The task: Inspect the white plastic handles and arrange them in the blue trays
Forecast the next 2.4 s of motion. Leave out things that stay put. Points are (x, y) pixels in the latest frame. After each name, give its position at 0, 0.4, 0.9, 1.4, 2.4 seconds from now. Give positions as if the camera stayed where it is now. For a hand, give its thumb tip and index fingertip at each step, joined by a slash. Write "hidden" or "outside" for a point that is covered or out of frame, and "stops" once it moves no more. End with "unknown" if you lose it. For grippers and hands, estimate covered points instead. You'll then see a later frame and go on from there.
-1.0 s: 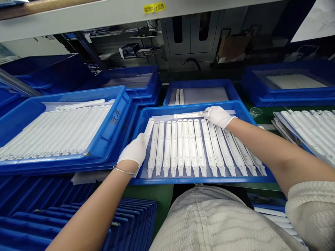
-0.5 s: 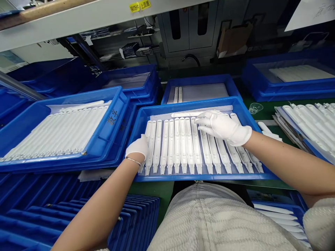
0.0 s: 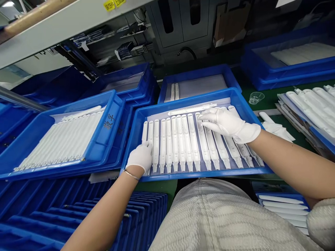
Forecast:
left hand: (147, 152)/(153, 147) (155, 151)/(164, 144) (161, 155)/(176, 148) (177, 152)/(185, 150) (210, 150)/(220, 152)
right hand: (203, 124)/(197, 121) (204, 122)/(199, 120) (205, 121)/(199, 118) (206, 118)/(201, 115) (221, 95)/(216, 96)

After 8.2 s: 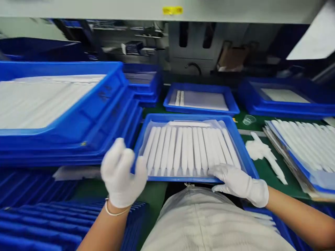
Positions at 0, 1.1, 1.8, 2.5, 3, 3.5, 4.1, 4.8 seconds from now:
pair of white plastic handles: (229, 149) (229, 149) (241, 158) (237, 148) (231, 149) (228, 150) (223, 151) (226, 151)
left hand: (152, 160)/(150, 145) (244, 188)/(238, 184) (244, 184)/(244, 187) (247, 190)/(242, 165) (250, 189)/(238, 163) (236, 194)/(235, 191) (232, 197)/(231, 193) (233, 197)/(228, 193)
right hand: (212, 184)/(206, 173) (217, 137)/(217, 133) (227, 131)/(233, 132) (226, 112)/(234, 116) (221, 111)/(223, 116) unknown

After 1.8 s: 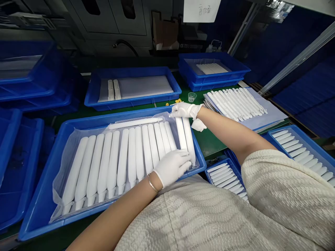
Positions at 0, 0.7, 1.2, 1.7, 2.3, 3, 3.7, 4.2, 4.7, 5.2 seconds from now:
pair of white plastic handles: (185, 139) (174, 134) (172, 136) (166, 139) (160, 142) (162, 142) (156, 140) (152, 137) (165, 143) (164, 140)
left hand: (191, 162)/(193, 164) (186, 172)/(185, 146) (188, 170)/(182, 145) (179, 180)/(181, 175) (175, 186)/(178, 178) (177, 184)/(177, 179) (173, 177)/(176, 170) (174, 172)/(175, 167) (179, 190)/(180, 184) (175, 184)/(178, 176)
right hand: (170, 116)/(177, 116) (155, 97)/(165, 101) (153, 97)/(159, 103) unknown

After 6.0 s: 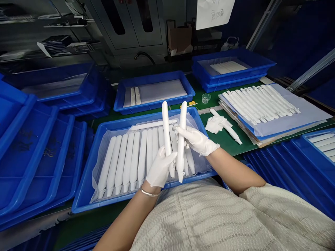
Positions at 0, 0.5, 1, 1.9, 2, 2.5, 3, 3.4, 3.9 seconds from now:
pair of white plastic handles: (175, 141) (177, 143) (176, 145) (177, 160) (177, 157) (177, 135) (179, 139) (175, 135) (182, 144)
left hand: (179, 150)/(175, 142) (180, 155)/(181, 147) (187, 159)/(183, 157) (165, 158)/(184, 167) (166, 154)/(185, 164) (186, 143)/(181, 145) (192, 164)/(185, 154) (190, 163)/(184, 156) (189, 176)/(186, 166)
right hand: (176, 128)/(177, 136) (172, 135)/(174, 140) (169, 138)/(174, 142) (179, 136)/(166, 138) (181, 135)/(168, 135) (169, 132)/(173, 131) (170, 127)/(178, 132) (168, 159)/(173, 158) (176, 99)/(182, 112)

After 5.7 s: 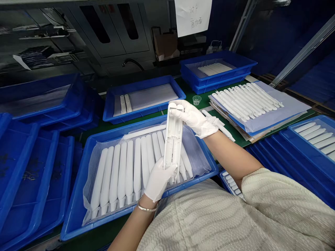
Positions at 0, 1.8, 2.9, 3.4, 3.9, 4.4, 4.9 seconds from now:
pair of white plastic handles: (173, 142) (192, 151) stops
pair of white plastic handles: (184, 156) (180, 151) (176, 140) (169, 140) (175, 152) (167, 145) (159, 142)
left hand: (178, 163)/(174, 158) (190, 176)/(194, 171) (182, 170)/(187, 158) (186, 171)/(184, 152) (188, 193)/(190, 172) (183, 182)/(184, 159) (182, 171)/(181, 167)

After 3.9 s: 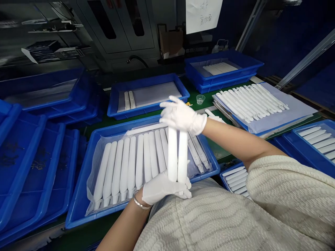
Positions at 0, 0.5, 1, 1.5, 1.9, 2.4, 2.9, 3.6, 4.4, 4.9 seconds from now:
pair of white plastic handles: (177, 149) (170, 142) (162, 138) (177, 145) (175, 145) (174, 144) (175, 139) (171, 146) (173, 146) (175, 148)
left hand: (190, 189)/(192, 169) (185, 178)/(187, 157) (184, 168)/(183, 164) (192, 187)/(192, 182) (189, 187)/(190, 182) (188, 187)/(189, 162) (183, 162)/(178, 154) (173, 160)/(169, 159) (178, 160)/(180, 154) (186, 164)/(182, 156)
right hand: (162, 123)/(164, 126) (180, 103)/(171, 119) (169, 157)/(167, 127) (175, 108)/(179, 104) (186, 106)/(173, 121) (169, 142)/(173, 143) (169, 137)/(169, 132) (171, 127)/(169, 132) (167, 132)/(170, 139) (167, 137)/(170, 140)

